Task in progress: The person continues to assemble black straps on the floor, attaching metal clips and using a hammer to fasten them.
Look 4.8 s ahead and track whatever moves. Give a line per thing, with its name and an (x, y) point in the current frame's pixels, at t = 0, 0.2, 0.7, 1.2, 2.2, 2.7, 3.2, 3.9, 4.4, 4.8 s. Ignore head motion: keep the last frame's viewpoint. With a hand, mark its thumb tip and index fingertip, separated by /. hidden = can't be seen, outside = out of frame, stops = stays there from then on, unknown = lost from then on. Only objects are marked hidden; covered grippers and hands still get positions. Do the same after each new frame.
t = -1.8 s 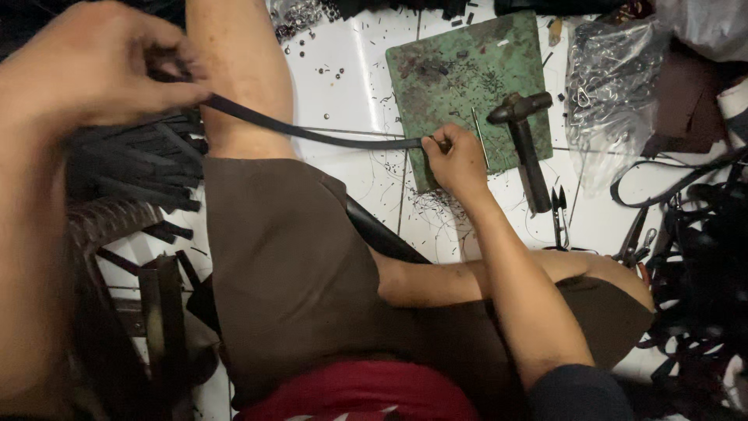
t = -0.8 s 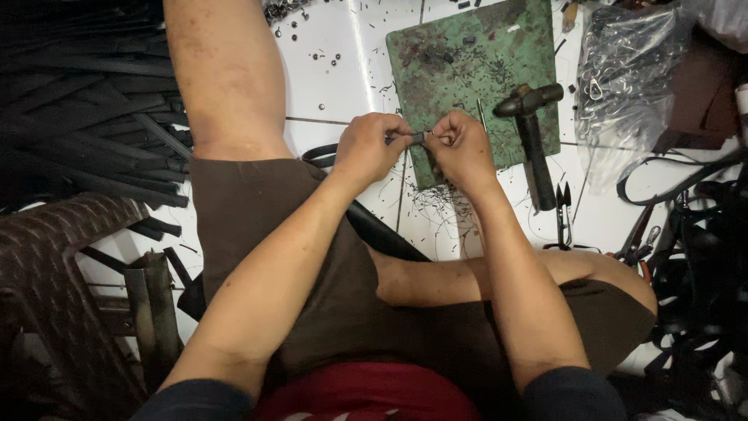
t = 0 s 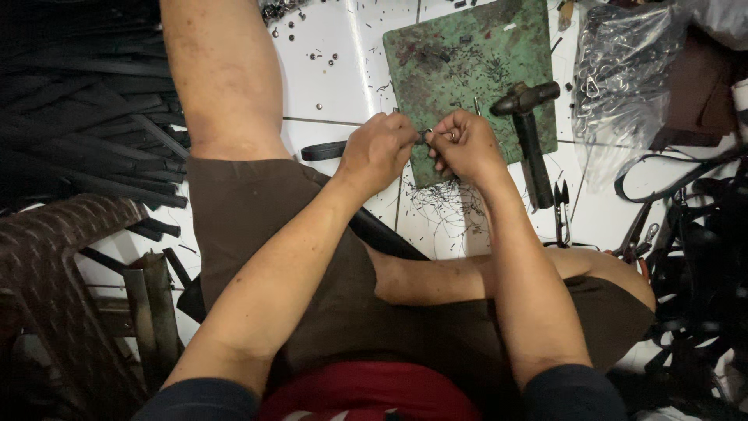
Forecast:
black strap: (332, 150) (331, 149) (329, 149) (335, 148) (481, 262) (467, 319) (466, 364) (470, 352) (448, 211) (467, 175)
red-handled scissors: (631, 242) (631, 242) (631, 242) (631, 242) (631, 242) (702, 344) (485, 416) (480, 381) (721, 265) (693, 255)
left hand: (407, 145)/(412, 142) (413, 149)/(415, 139) (414, 141)/(402, 127) (419, 144)/(411, 136) (476, 270)/(469, 288) (465, 327)/(451, 347) (459, 368)/(426, 391) (458, 354)/(429, 378) (438, 216)/(432, 237) (459, 179)/(458, 191)
right hand: (431, 138)/(433, 133) (432, 137)/(432, 133) (429, 134)/(433, 130) (426, 138)/(429, 132) (619, 273)/(640, 236) (648, 358)/(676, 316) outside/(454, 367) (477, 413)/(449, 344) (681, 268)/(712, 256) (648, 219)/(654, 202)

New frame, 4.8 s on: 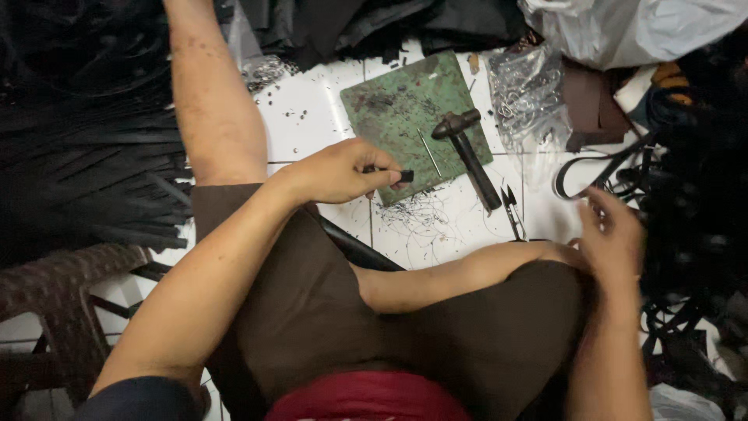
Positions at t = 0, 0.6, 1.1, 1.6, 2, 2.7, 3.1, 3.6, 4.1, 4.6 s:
black strap: (404, 177) (369, 172) (311, 177) (315, 175) (316, 173) (364, 165) (310, 169) (316, 173) stops
red-handled scissors: (619, 230) (587, 227) stops
left hand: (397, 179)/(401, 191) (363, 154)/(361, 161) (375, 164)/(373, 160) (379, 170)/(380, 161) (380, 170)/(381, 162) (364, 174)/(363, 179) (377, 165)/(379, 163) (379, 166)/(383, 162) (384, 173)/(383, 174) (385, 174)/(384, 175)
right hand: (576, 207)/(577, 193) (393, 168)/(391, 166) (389, 164)/(396, 158) (398, 167)/(400, 162) (393, 164)/(405, 160) (392, 162)/(405, 159) (394, 163)/(406, 161) (397, 164)/(406, 162) stops

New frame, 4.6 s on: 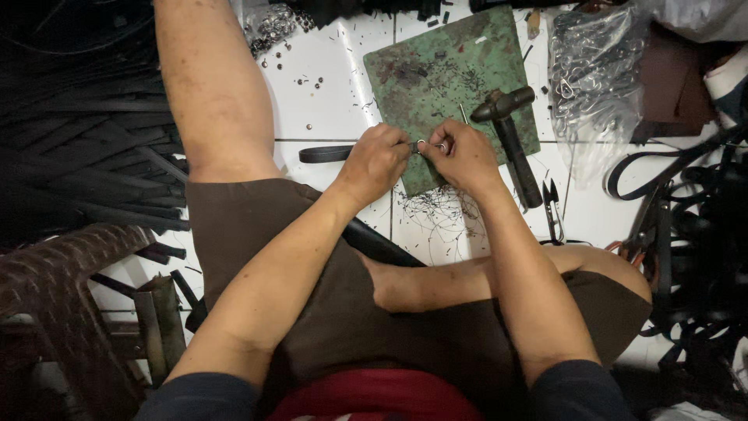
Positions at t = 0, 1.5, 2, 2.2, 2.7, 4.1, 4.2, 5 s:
thin metal punch: (463, 115) (470, 134) (479, 158) (467, 147) (445, 140) (434, 144) (434, 144) (423, 143)
left hand: (406, 156)/(405, 157) (410, 157)/(409, 157) (410, 155)/(407, 158) (410, 156)/(407, 157) (410, 154)/(406, 158) (405, 157)/(405, 145) (406, 156)/(405, 144) (421, 149)/(431, 141)
right hand: (426, 149)/(435, 147) (473, 160)/(483, 149) (472, 166)/(466, 153) (461, 152)/(461, 151) (431, 143)/(426, 140) (421, 147)/(416, 150) (421, 147)/(415, 149) (440, 144)/(437, 133)

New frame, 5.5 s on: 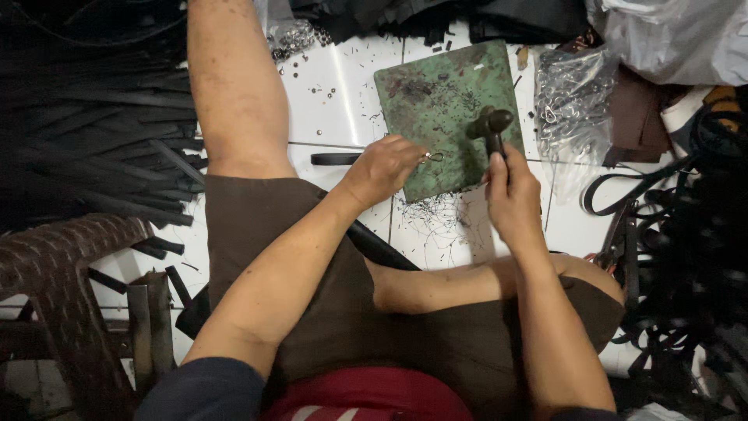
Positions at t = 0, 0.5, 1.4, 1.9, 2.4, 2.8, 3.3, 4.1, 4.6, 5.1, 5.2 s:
black strap: (341, 159) (341, 157) (340, 156) (354, 215) (417, 277) (432, 291) (441, 287) hidden hidden hidden hidden
metal swivel clip: (432, 156) (433, 156) (450, 190) (465, 221) (456, 255) (460, 267) (458, 264) hidden hidden hidden hidden
hammer: (494, 140) (489, 173) (492, 140) (497, 156) stops
thin metal punch: (427, 154) (424, 154) hidden hidden hidden hidden hidden hidden (440, 206) (460, 190) (460, 191)
left hand: (419, 158)/(426, 157) (415, 160)/(421, 161) (407, 167)/(406, 159) (455, 239)/(447, 239) (451, 309)/(460, 283) (454, 319)/(460, 303) (450, 309)/(456, 286) outside outside (106, 142)/(113, 138) (137, 154)/(133, 136)
right hand: (497, 157)/(494, 150) (475, 197)/(474, 170) (488, 156)/(493, 138) (444, 226)/(438, 233) (447, 259)/(444, 249) (452, 271)/(446, 261) (448, 274)/(444, 258) (440, 221)/(438, 228) (440, 217)/(438, 221) (456, 200)/(455, 202) (457, 201)/(455, 201)

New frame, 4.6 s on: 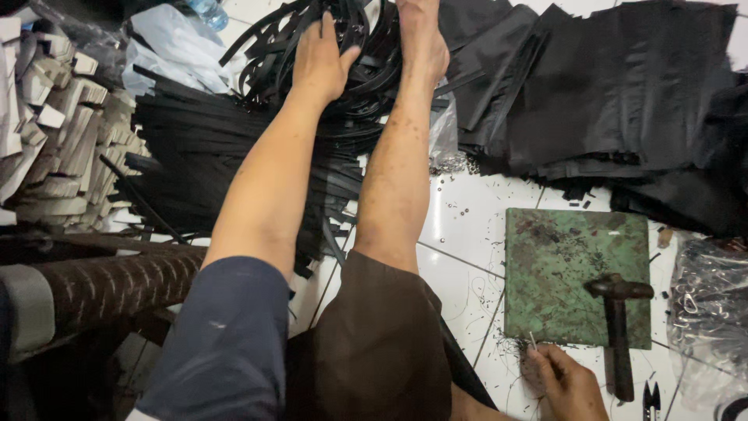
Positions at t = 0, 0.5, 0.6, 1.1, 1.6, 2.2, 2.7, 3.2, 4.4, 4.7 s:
thin metal punch: (533, 344) (561, 337) (560, 337) (575, 316) (576, 322) (578, 331) stops
black strap: hidden hidden hidden (320, 212) (490, 356) (490, 338) (472, 364) (515, 415) (526, 405) (387, 296)
left hand: (352, 47)/(323, 12) (285, 198)/(290, 195) (297, 210)/(300, 195) (329, 215)/(326, 211) (478, 368)/(485, 356) (348, 342)/(338, 351) (456, 398)/(457, 403) (524, 378)/(525, 356) (497, 385)/(512, 363) (337, 278)/(323, 268)
right hand: (533, 358)/(528, 360) (557, 348)/(553, 348) (557, 349)/(553, 347) (574, 324)/(578, 319) (567, 343)/(566, 322) (641, 357)/(632, 358) (522, 324)/(519, 322) (574, 386)/(573, 363) (720, 377)/(717, 366) (694, 335)/(707, 330)

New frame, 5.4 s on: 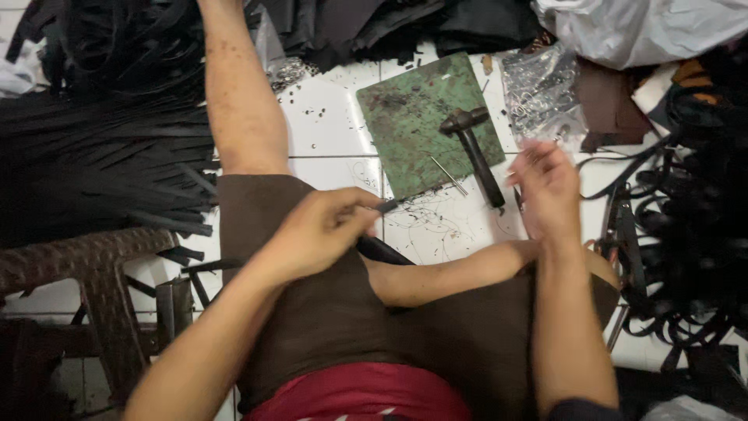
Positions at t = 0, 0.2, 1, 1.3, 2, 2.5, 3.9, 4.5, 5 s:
black strap: (383, 207) (400, 216) (414, 226) (403, 227) (403, 229) (404, 231) (313, 192) (364, 166) (390, 172)
metal swivel clip: hidden (433, 209) (416, 221) (410, 226) (417, 226) (421, 230) (434, 191) (411, 172) (415, 171)
left hand: (370, 217)/(384, 205) (391, 223)/(400, 219) (406, 230)/(397, 229) (399, 232)/(401, 234) (398, 236)/(404, 230) (402, 237)/(405, 235) (204, 197)/(207, 201) (342, 158)/(337, 146) (384, 174)/(384, 169)
right hand: (514, 156)/(526, 146) (438, 208)/(445, 202) (416, 227)/(403, 218) (411, 230)/(407, 226) (409, 242)/(407, 230) (416, 238)/(412, 238) (417, 190)/(422, 196) (402, 175)/(405, 177) (406, 175)/(412, 173)

